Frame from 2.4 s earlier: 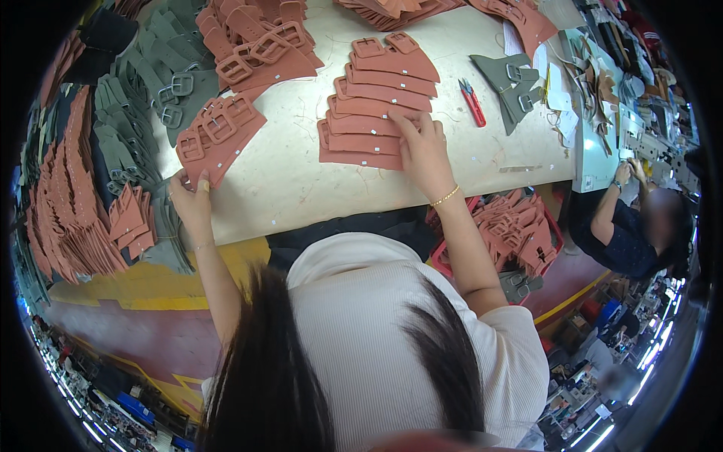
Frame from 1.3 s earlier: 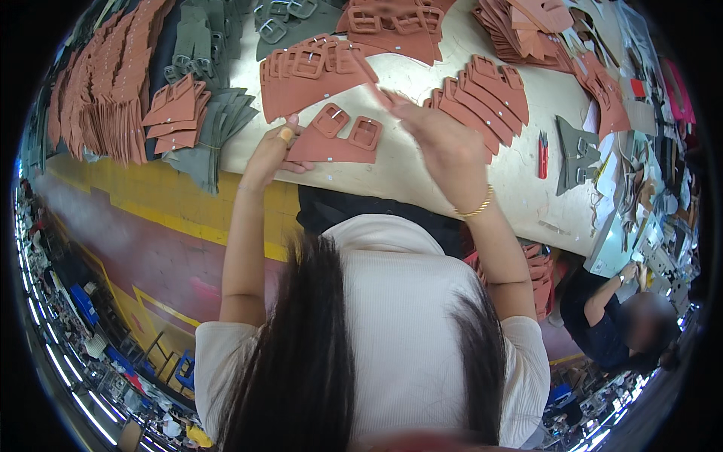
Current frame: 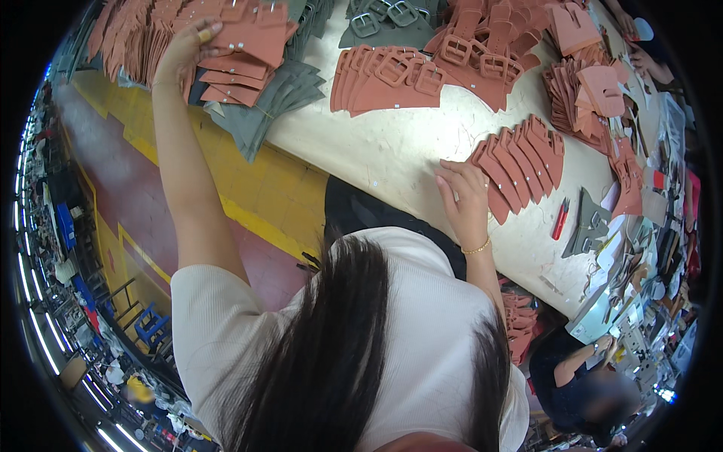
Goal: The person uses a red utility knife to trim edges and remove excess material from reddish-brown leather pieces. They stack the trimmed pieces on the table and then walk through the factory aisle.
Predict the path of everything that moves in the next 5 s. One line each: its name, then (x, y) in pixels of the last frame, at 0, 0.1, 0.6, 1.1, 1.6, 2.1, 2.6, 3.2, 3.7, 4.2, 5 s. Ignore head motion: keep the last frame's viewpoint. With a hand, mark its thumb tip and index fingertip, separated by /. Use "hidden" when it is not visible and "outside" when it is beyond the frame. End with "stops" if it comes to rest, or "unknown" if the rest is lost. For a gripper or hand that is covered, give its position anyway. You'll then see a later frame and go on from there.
reddish-brown buckled leather piece: (251, 38) (243, 49) (240, 55) hidden hidden hidden hidden hidden hidden hidden hidden
reddish-brown buckled leather piece: (255, 27) (244, 39) stops
reddish-brown buckled leather piece: (398, 87) (398, 87) (398, 87) (402, 86) (396, 84) (393, 84) (391, 82) (389, 84) (388, 140) (385, 143) (386, 150)
reddish-brown buckled leather piece: hidden hidden hidden (486, 189) (486, 189) (486, 189) (486, 189) (483, 184) (484, 187) (504, 179) (398, 142)
left hand: (219, 24)/(223, 21) (221, 38)/(223, 37) (210, 34)/(195, 22) (369, 94)/(351, 70) (361, 96)/(341, 86) (359, 96)/(337, 87) (359, 95)/(337, 87) (360, 95)/(339, 88) (360, 130)/(360, 125) (364, 129)/(362, 130) (377, 142)/(377, 126)
right hand: (441, 180)/(440, 173) (440, 182)/(440, 174) (466, 181)/(467, 172) (536, 189)/(537, 162) (506, 209)/(510, 186) (499, 217)/(502, 194) (502, 213)/(500, 195) (495, 208)/(497, 200) (501, 223)/(503, 204) (521, 193)/(522, 183) (417, 183)/(420, 170)

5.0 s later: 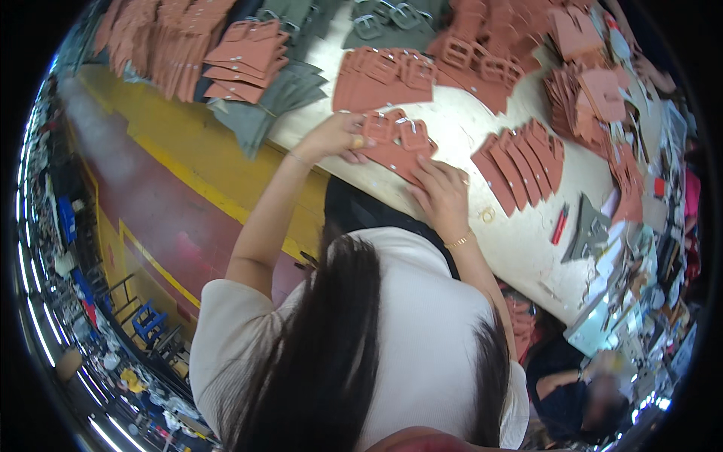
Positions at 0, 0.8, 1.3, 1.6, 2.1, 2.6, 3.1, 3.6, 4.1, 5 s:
reddish-brown buckled leather piece: (386, 151) (248, 40) (250, 48) hidden hidden hidden hidden hidden hidden hidden
reddish-brown buckled leather piece: (398, 144) (248, 29) stops
reddish-brown buckled leather piece: (392, 84) (392, 84) (392, 84) (392, 84) (389, 82) (385, 82) (408, 88) (423, 145) (403, 144) (400, 124)
reddish-brown buckled leather piece: hidden hidden hidden hidden (490, 180) (490, 180) (486, 171) (513, 172) (430, 139) (409, 113)
left hand: (377, 143)/(377, 128) (236, 32)/(236, 29) (224, 29)/(213, 25) (319, 54)/(315, 49) (357, 94)/(340, 81) (353, 93)/(333, 89) (376, 82)/(364, 80) (395, 123)/(394, 128) (384, 99)/(393, 129) (391, 113)/(385, 99)
right hand: (416, 185)/(419, 172) (439, 186)/(437, 178) (439, 187)/(438, 178) (465, 188)/(464, 179) (545, 194)/(551, 167) (532, 203)/(540, 173) (494, 197)/(500, 193) (528, 188)/(532, 188) (444, 172)/(446, 161) (430, 184)/(434, 173)

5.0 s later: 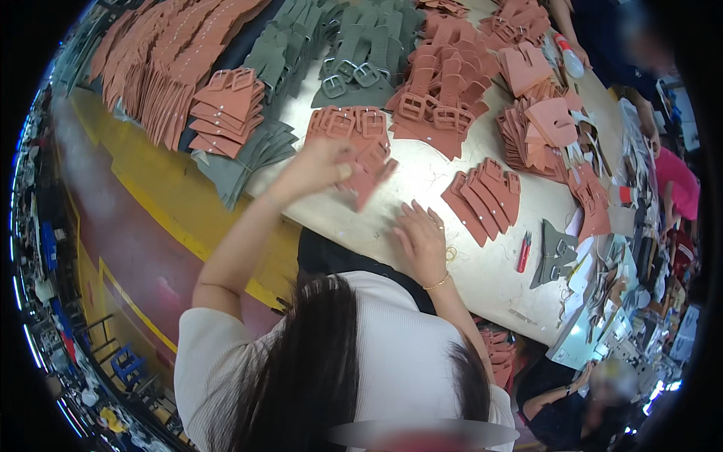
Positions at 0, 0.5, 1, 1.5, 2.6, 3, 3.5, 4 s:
reddish-brown buckled leather piece: (361, 177) (242, 82) (236, 94) hidden hidden hidden hidden hidden
reddish-brown buckled leather piece: (368, 167) (248, 69) (241, 84) hidden (237, 80) stops
reddish-brown buckled leather piece: (353, 138) (353, 138) (353, 138) (353, 138) (363, 146) (395, 188) (384, 191) (384, 190)
left hand: (353, 168)/(349, 155) (217, 62)/(221, 62) (218, 80)/(219, 80) (271, 85)/(276, 73) (352, 137)/(346, 133) (378, 165)/(379, 166) (368, 165)/(368, 173) (368, 167)/(367, 173)
right hand: (393, 230)/(396, 220) (420, 234)/(421, 227) (416, 238)/(416, 232) (419, 240)/(421, 234) (492, 231)/(496, 229) (500, 223)/(505, 220) (468, 235)/(475, 227) (441, 240)/(448, 231)

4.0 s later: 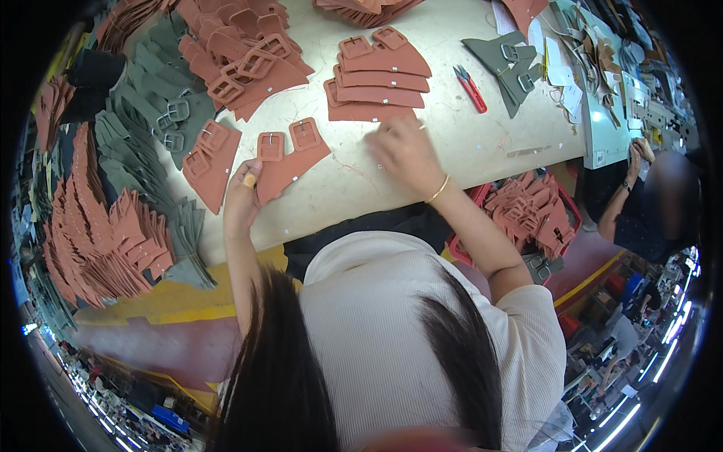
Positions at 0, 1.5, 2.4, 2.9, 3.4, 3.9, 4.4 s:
reddish-brown buckled leather piece: (289, 162) (287, 174) (226, 168) (126, 202) hidden hidden hidden
reddish-brown buckled leather piece: (367, 114) (293, 156) (208, 167) (119, 197) hidden hidden hidden
left hand: (257, 161)/(266, 162) (268, 157)/(279, 161) (206, 176)/(201, 160) (112, 203)/(112, 199) (134, 155)/(119, 151) (130, 170)/(110, 149) (189, 179)/(174, 139)
right hand: (371, 155)/(370, 142) (326, 176)/(323, 169) (333, 182)/(327, 173) (332, 184)/(327, 177) (314, 183)/(319, 178) stops

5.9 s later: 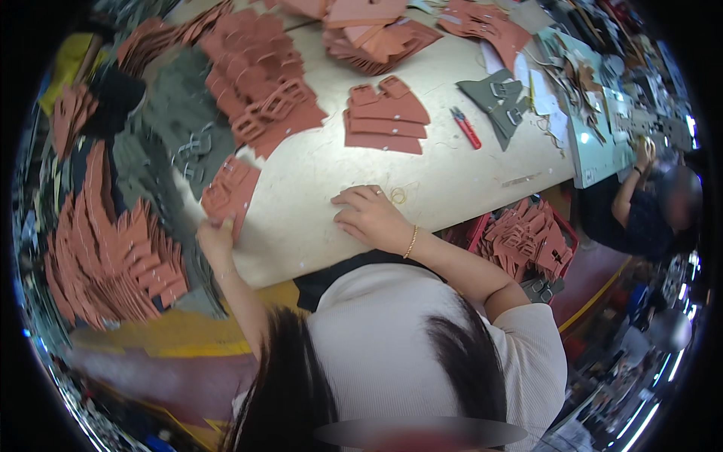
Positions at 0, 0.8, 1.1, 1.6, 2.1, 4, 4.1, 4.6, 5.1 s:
reddish-brown buckled leather piece: (232, 194) (275, 180) (308, 194) (312, 192) (309, 194) (136, 219) (137, 218) hidden hidden
reddish-brown buckled leather piece: (382, 144) (382, 144) (371, 142) (370, 128) (295, 149) (130, 213) stops
reddish-brown buckled leather piece: hidden hidden (230, 200) (230, 200) (230, 200) (230, 200) (230, 200) (234, 196) (262, 196)
left hand: (232, 218)/(217, 223) (238, 199)/(240, 189) (285, 196)/(288, 199) (286, 199)/(293, 196) (261, 183)/(294, 194) (125, 218)/(118, 214) (111, 213)/(96, 212) (220, 195)/(192, 191) (260, 202)/(228, 185)
right hand: (346, 225)/(344, 220) (407, 148)/(413, 142) (400, 155)/(404, 149) (399, 137)/(402, 135) (345, 173)/(333, 166) (354, 194)/(349, 188) (354, 193)/(350, 187) (367, 194)/(366, 189) (403, 142)/(405, 137)

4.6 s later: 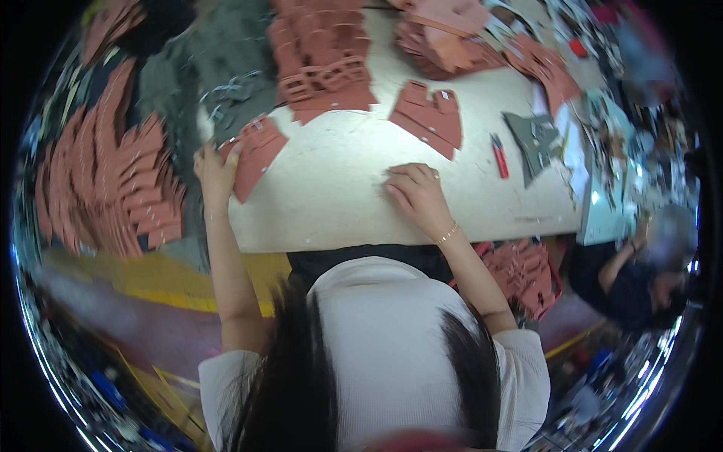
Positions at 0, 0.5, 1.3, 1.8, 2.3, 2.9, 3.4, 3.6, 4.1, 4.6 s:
reddish-brown buckled leather piece: (255, 153) (284, 161) (311, 170) (294, 182) (304, 184) (133, 105) (150, 133) hidden hidden hidden
reddish-brown buckled leather piece: (420, 133) (417, 129) (414, 126) (305, 162) (298, 174) (120, 103) (141, 128) stops
reddish-brown buckled leather piece: hidden (287, 168) (318, 179) hidden hidden (301, 175) (301, 175) (301, 175) (303, 173) (329, 163)
left hand: (240, 148)/(212, 135) (280, 166)/(252, 139) (293, 187)/(275, 177) (262, 165)/(285, 177) (291, 173)/(286, 172) (111, 105)/(114, 102) (137, 125)/(127, 125) (153, 111)/(146, 105) (290, 175)/(274, 171) (298, 145)/(306, 155)
right hand: (393, 189)/(393, 184) (439, 151)/(443, 147) (443, 109)/(441, 103) (342, 187)/(326, 178) (343, 203)/(333, 192) (367, 192)/(365, 187) (396, 171)/(395, 164) (439, 145)/(446, 131) (437, 124)/(453, 122) (454, 118)/(468, 117)

